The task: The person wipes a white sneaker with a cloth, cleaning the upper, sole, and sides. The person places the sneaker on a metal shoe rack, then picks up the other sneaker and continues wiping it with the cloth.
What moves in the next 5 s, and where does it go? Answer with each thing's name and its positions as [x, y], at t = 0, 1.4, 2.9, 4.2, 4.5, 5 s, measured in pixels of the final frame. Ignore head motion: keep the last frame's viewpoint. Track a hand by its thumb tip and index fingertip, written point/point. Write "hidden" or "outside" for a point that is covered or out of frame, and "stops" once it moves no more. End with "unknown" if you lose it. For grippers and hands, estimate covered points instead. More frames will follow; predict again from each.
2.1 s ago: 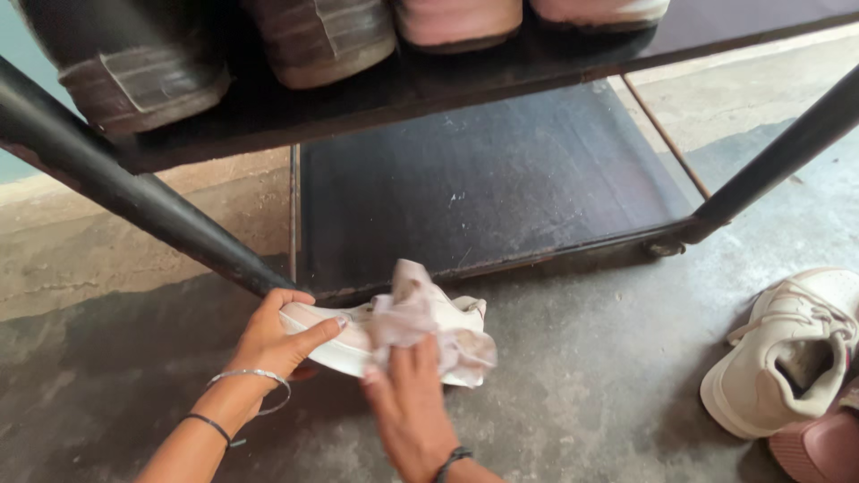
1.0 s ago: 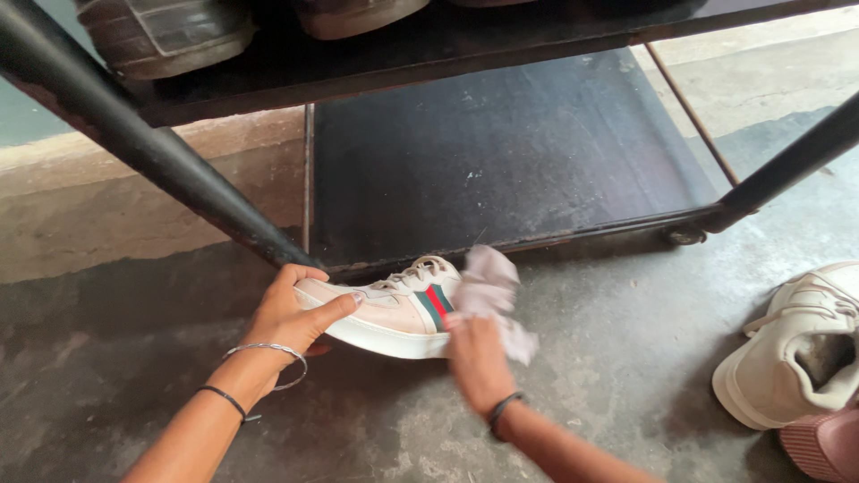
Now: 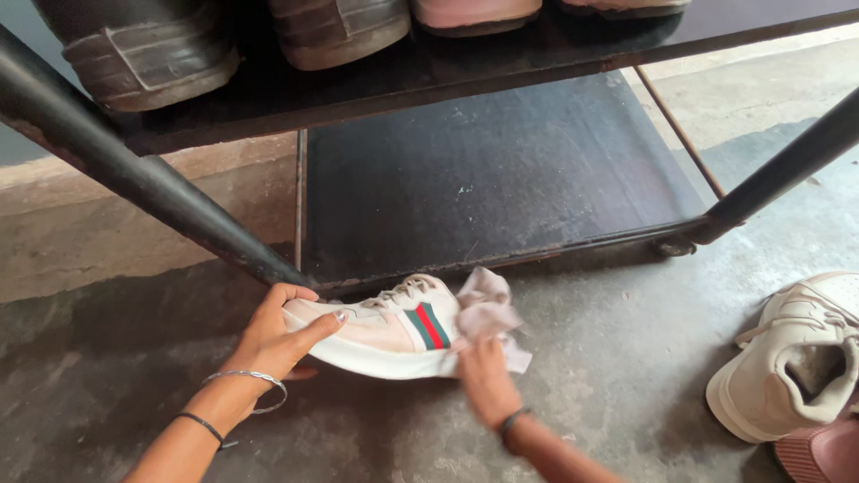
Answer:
white sneaker with red and green stripe: [392, 335] [409, 332] [442, 324] [447, 340] [468, 345] [443, 353]
pale pinkish-white cloth: [489, 313] [421, 271] [383, 289] [528, 322] [399, 314] [465, 308]
left hand: [340, 318]/[315, 303] [344, 280]/[366, 271] [328, 309]/[354, 299] [343, 337]/[358, 320] [359, 332]/[373, 309] [346, 344]/[362, 327]
right hand: [460, 342]/[474, 315] [410, 346]/[410, 305] [419, 342]/[393, 306] [540, 359]/[523, 339] [418, 387]/[424, 330] [459, 341]/[467, 292]

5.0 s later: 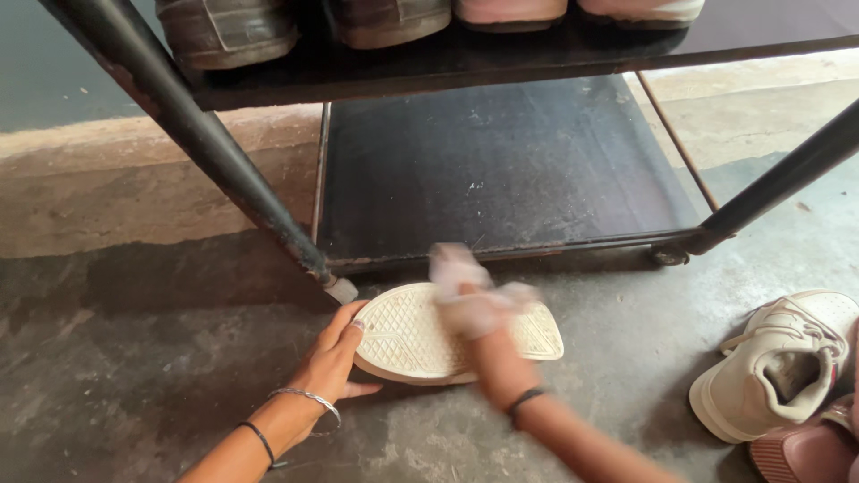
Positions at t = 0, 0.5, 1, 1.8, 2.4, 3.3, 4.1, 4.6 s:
white sneaker with red and green stripe: [450, 335] [457, 339] [462, 331] [458, 339] [456, 338] [459, 328] [469, 323] [477, 335]
pale pinkish-white cloth: [472, 295] [537, 299] [514, 296] [534, 306] [532, 310] [435, 325] [577, 339] [455, 337]
left hand: [360, 319]/[374, 306] [359, 321]/[378, 306] [365, 313]/[386, 303] [360, 322]/[379, 308] [381, 322]/[382, 310] [363, 334]/[370, 324] [400, 333]/[408, 309] [415, 324]/[406, 290]
right hand: [465, 325]/[475, 281] [524, 317]/[528, 281] [501, 333]/[508, 281] [510, 332]/[517, 279] [509, 354]/[521, 302] [436, 372]/[445, 326] [579, 340]/[562, 325] [485, 334]/[484, 303]

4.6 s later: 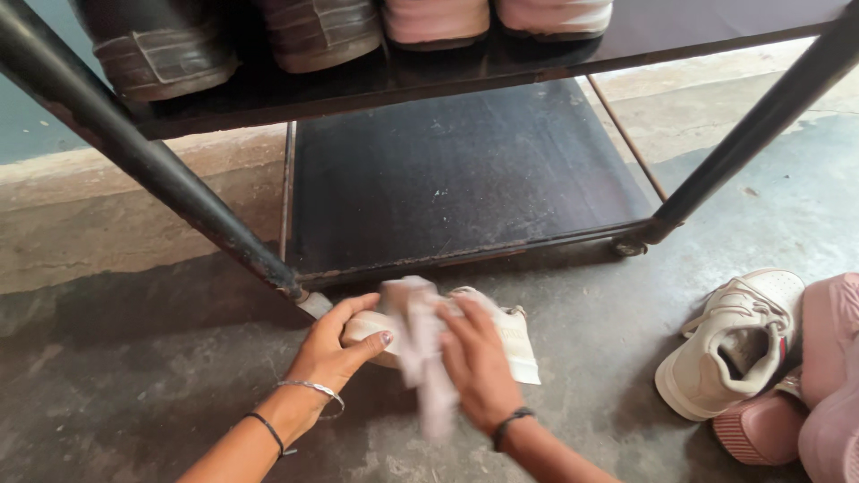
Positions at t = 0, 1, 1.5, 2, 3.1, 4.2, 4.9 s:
white sneaker with red and green stripe: [443, 342] [464, 356] [484, 378] [483, 376] [475, 320] [465, 349] [425, 361]
pale pinkish-white cloth: [423, 346] [467, 326] [421, 310] [463, 331] [491, 248] [500, 210] [485, 310]
left hand: [380, 336]/[372, 303] [392, 323]/[390, 281] [394, 314]/[401, 296] [425, 326]/[418, 299] [459, 341]/[432, 214] [419, 351]/[436, 263] [402, 399]/[410, 310]
right hand: [452, 341]/[449, 311] [455, 352]/[460, 307] [441, 353]/[442, 298] [497, 401]/[472, 352] [522, 292]/[511, 251] [496, 254]/[486, 251] [484, 332]/[476, 331]

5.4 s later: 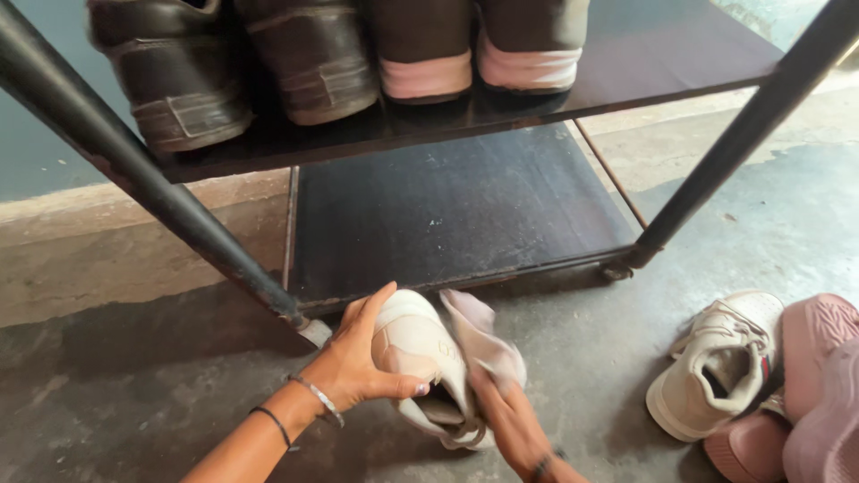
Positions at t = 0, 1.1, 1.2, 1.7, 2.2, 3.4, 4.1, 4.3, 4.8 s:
white sneaker with red and green stripe: [427, 365] [426, 351] [426, 350] [431, 364] [430, 362] [456, 367] [476, 355] [471, 349] [450, 345]
pale pinkish-white cloth: [483, 341] [483, 326] [472, 308] [490, 335] [486, 319] [430, 293] [458, 272] [449, 251] [469, 270]
left hand: [420, 394]/[385, 283] [413, 386]/[382, 278] [417, 381]/[385, 274] [416, 404]/[390, 285] [416, 405]/[391, 287] [457, 356]/[439, 307] [458, 364]/[435, 292] [459, 358]/[430, 282] [437, 367]/[412, 294]
right hand: [471, 368]/[461, 352] [469, 353]/[468, 346] [465, 339]/[461, 333] [475, 355]/[471, 353] [476, 345]/[467, 359] [419, 342]/[422, 294] [454, 304]/[460, 295] [435, 285]/[442, 274] [480, 343]/[463, 295]

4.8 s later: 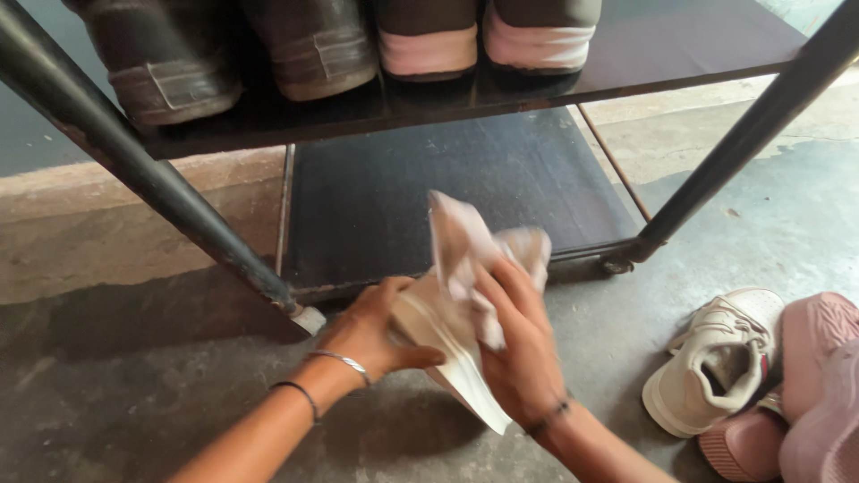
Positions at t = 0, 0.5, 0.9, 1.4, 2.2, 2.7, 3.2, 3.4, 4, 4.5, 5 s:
white sneaker with red and green stripe: [454, 335] [445, 323] [440, 329] [435, 334] [420, 330] [458, 359] [454, 368] [442, 361] [436, 368] [454, 358] [459, 358]
pale pinkish-white cloth: [476, 258] [504, 321] [500, 317] [443, 270] [492, 336] [544, 295] [489, 266] [465, 284] [480, 307] [484, 304] [513, 325]
left hand: [440, 359]/[415, 282] [433, 324]/[404, 263] [411, 311]/[399, 301] [401, 316]/[393, 296] [398, 302]/[396, 306] [433, 374]/[427, 292] [443, 374]/[429, 304] [428, 366]/[413, 299] [393, 370]/[384, 325] [447, 343]/[434, 347] [436, 341]/[429, 345]
right hand: [486, 334]/[470, 284] [474, 338]/[468, 333] [474, 348]/[477, 327] [446, 318]/[444, 312] [461, 365]/[463, 353] [521, 318]/[516, 327] [500, 313]/[479, 308] [498, 328]/[479, 311] [500, 347]/[495, 326] [504, 332]/[506, 306] [531, 350]/[519, 342]

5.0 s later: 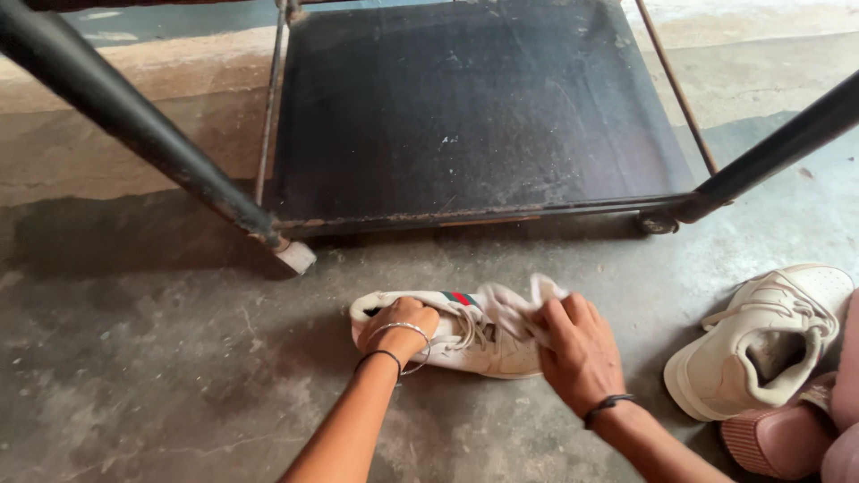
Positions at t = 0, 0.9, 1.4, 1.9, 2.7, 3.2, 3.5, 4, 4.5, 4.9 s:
white sneaker with red and green stripe: [454, 334] [455, 328] [451, 330] [452, 328] [449, 318] [449, 324] [455, 329] [455, 304] [472, 303] [471, 304]
pale pinkish-white cloth: [521, 306] [529, 330] [512, 314] [526, 311] [531, 280] [533, 264] [504, 278] [522, 295] [445, 258] [518, 292]
left hand: [429, 313]/[422, 315] [428, 307]/[424, 312] [427, 307]/[422, 316] [424, 305]/[422, 313] [420, 303]/[413, 310] [398, 313]/[382, 290] [370, 308]/[375, 292] [366, 318]/[378, 263] [386, 313]/[384, 261] [392, 313]/[387, 258]
right hand: [538, 337]/[524, 327] [548, 340]/[528, 332] [531, 351]/[515, 337] [528, 362]/[528, 309] [494, 303]/[506, 261] [534, 317]/[541, 273] [458, 291]/[463, 270] [544, 305]/[544, 265] [457, 334]/[445, 280] [462, 309]/[465, 269]

